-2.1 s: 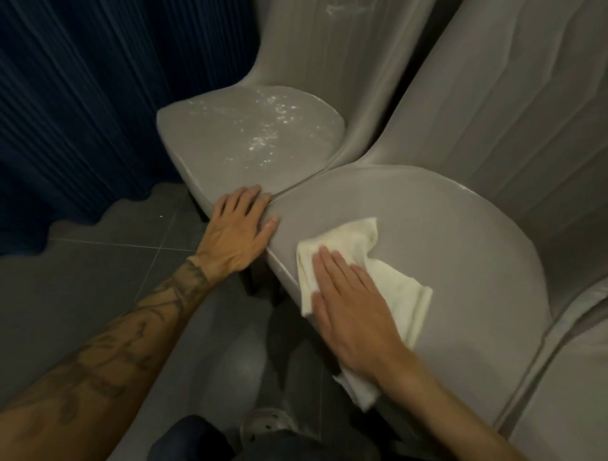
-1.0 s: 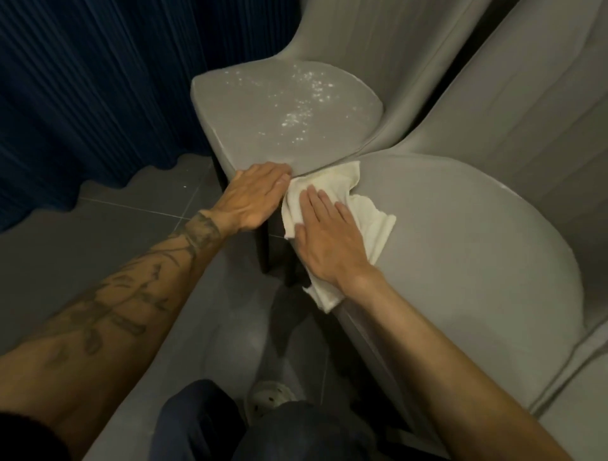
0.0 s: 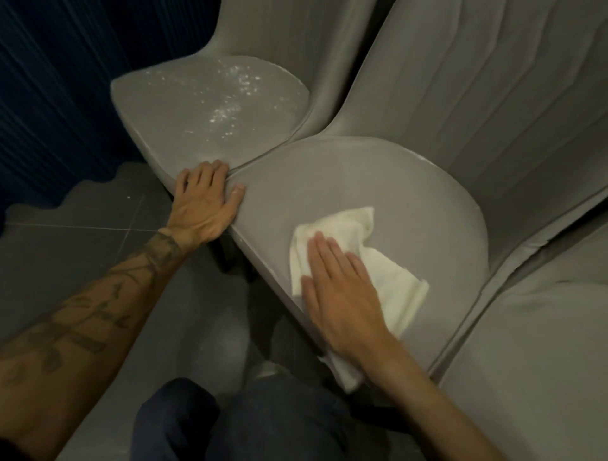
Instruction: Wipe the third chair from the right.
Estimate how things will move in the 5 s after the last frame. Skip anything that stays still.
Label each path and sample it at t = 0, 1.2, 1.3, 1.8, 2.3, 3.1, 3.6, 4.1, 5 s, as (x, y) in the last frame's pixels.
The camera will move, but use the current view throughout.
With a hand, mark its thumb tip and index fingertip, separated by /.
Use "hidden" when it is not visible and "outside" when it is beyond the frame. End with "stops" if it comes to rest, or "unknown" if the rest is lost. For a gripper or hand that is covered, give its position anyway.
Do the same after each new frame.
white cleaning cloth: (352, 278) (442, 215) (418, 194) (382, 173) (390, 179) (367, 168) (442, 116) outside outside
left hand: (238, 185)/(224, 169) (307, 146)/(294, 144) (307, 146)/(294, 143) (306, 146)/(293, 143) (308, 147)/(295, 144) (301, 145)/(292, 145) (365, 92)/(355, 90) (442, 2)/outside (440, 5)/outside
right hand: (308, 275)/(314, 237) (428, 181)/(451, 181) (403, 161)/(423, 164) (372, 141)/(382, 144) (379, 147)/(388, 146) (366, 132)/(358, 127) (493, 93)/(497, 84) outside outside

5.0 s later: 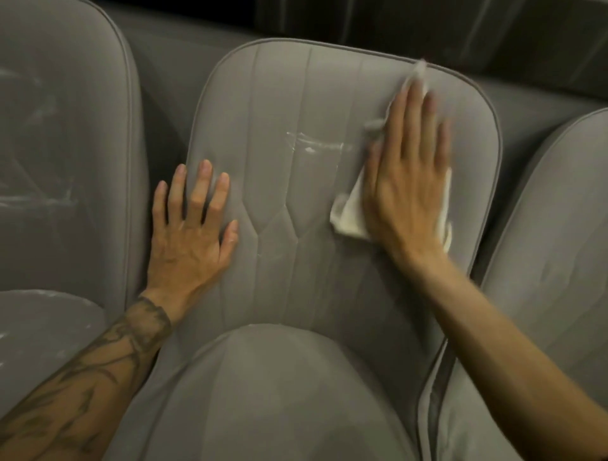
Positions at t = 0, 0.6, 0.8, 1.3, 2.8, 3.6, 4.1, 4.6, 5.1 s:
white cleaning cloth: (399, 176) (369, 261) (388, 202) (355, 247) (335, 186) (327, 154) (298, 257) (283, 300) (273, 217)
right hand: (380, 146)/(413, 98) (350, 246)/(355, 208) (372, 177)/(391, 131) (349, 231)/(361, 198) (311, 172)/(312, 127) (306, 133)/(309, 84) (279, 249)/(269, 215) (265, 297)/(248, 271) (252, 201)/(253, 164)

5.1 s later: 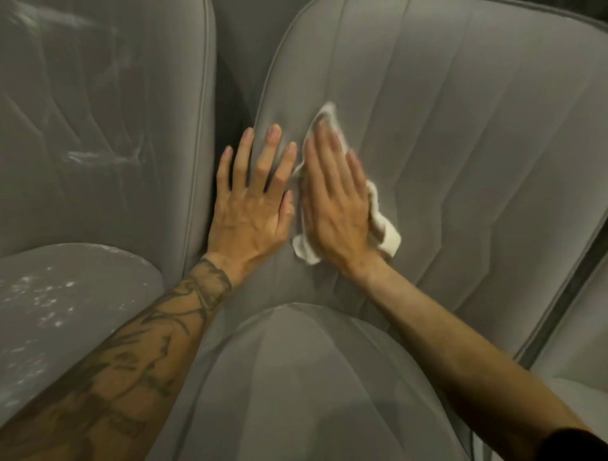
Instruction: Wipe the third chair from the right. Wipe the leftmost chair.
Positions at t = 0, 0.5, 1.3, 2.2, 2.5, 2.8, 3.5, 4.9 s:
white cleaning cloth: (340, 195) (335, 176) (283, 189) (199, 378) (178, 390) (72, 386) (106, 372) (30, 445)
left hand: (284, 190)/(284, 142) (275, 224)/(269, 170) (235, 303)/(228, 249) outside/(4, 450) outside outside outside outside
right hand: (319, 176)/(326, 134) (297, 160)/(310, 109) (268, 163)/(268, 119) (162, 356)/(177, 325) (160, 359)/(158, 354) (57, 308)/(53, 298) (43, 390)/(70, 333) outside/(25, 378)

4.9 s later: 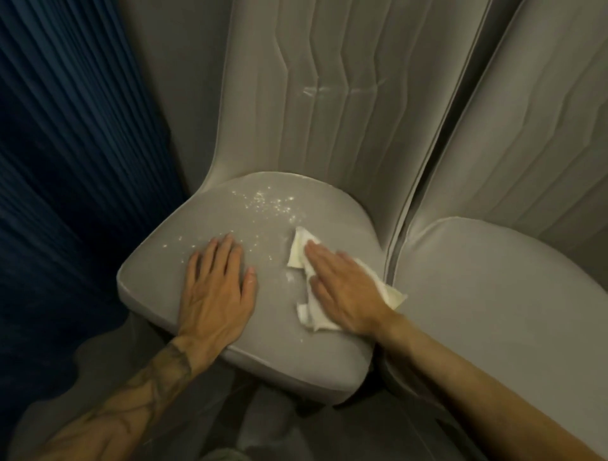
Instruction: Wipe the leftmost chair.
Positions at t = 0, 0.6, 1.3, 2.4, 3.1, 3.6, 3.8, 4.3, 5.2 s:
white cleaning cloth: (336, 285) (328, 308) (355, 259) (284, 215) (287, 205) (243, 213) (273, 201) (243, 211) (187, 283)
left hand: (250, 272)/(236, 252) (248, 269)/(236, 248) (243, 269)/(235, 248) (246, 267)/(237, 246) (171, 235)/(158, 221) (168, 237)/(157, 224) (169, 237)/(158, 224) (164, 238)/(156, 221) (108, 256)/(113, 255)
right hand: (317, 278)/(313, 248) (300, 304)/(305, 269) (343, 243)/(355, 219) (266, 210)/(271, 190) (263, 195)/(272, 180) (219, 209)/(221, 189) (257, 194)/(259, 176) (219, 207)/(218, 186) (162, 287)/(136, 264)

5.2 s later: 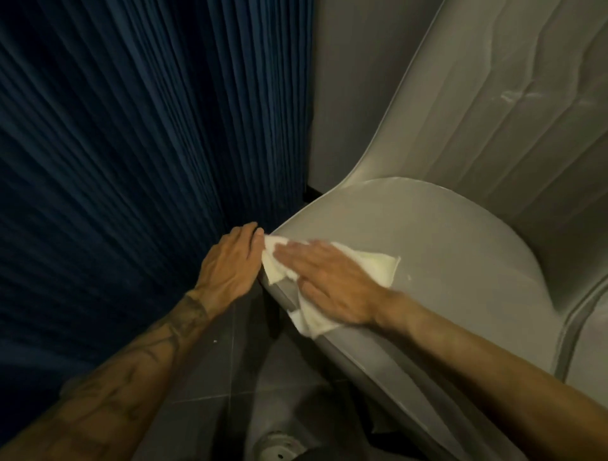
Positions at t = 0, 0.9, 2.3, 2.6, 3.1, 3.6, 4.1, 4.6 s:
white cleaning cloth: (323, 279) (346, 322) (389, 349) (323, 280) (316, 281) (391, 257) (466, 237) (480, 243)
left hand: (260, 232)/(257, 229) (268, 253)/(262, 241) (288, 235)/(284, 217) (261, 262)/(260, 234) (242, 275)/(236, 243) (313, 243)/(309, 229) (363, 206)/(356, 197) (364, 208)/(357, 199)
right hand: (301, 277)/(282, 246) (307, 329)/(295, 287) (346, 339)/(343, 298) (291, 272)/(292, 237) (283, 275)/(281, 241) (370, 239)/(380, 213) (452, 212)/(461, 205) (461, 216)/(479, 213)

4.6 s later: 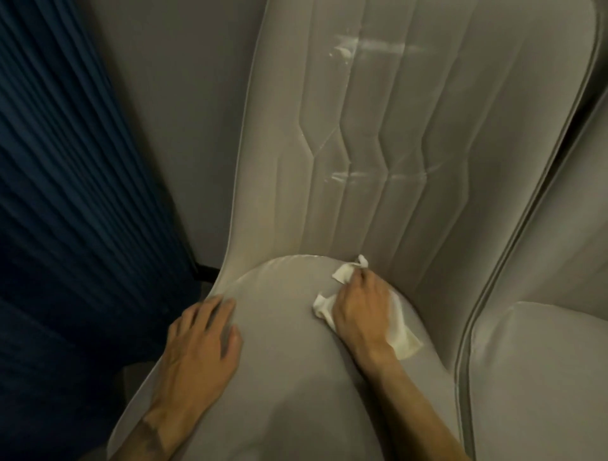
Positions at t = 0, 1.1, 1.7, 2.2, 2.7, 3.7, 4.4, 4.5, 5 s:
white cleaning cloth: (365, 310) (290, 294) (331, 290) (437, 118) (485, 24) (452, 84) (379, 229) (392, 190) (430, 71)
left hand: (234, 329)/(229, 310) (228, 333)/(225, 308) (224, 336)/(214, 328) (255, 232)/(239, 210) (280, 118)/(253, 68) stops
right hand: (340, 289)/(355, 277) (272, 272)/(274, 269) (308, 271)/(311, 256) (486, 95)/(487, 88) (453, 17)/outside (419, 81)/(450, 23) (363, 228)/(366, 192) (379, 188)/(391, 152) (419, 58)/(458, 1)

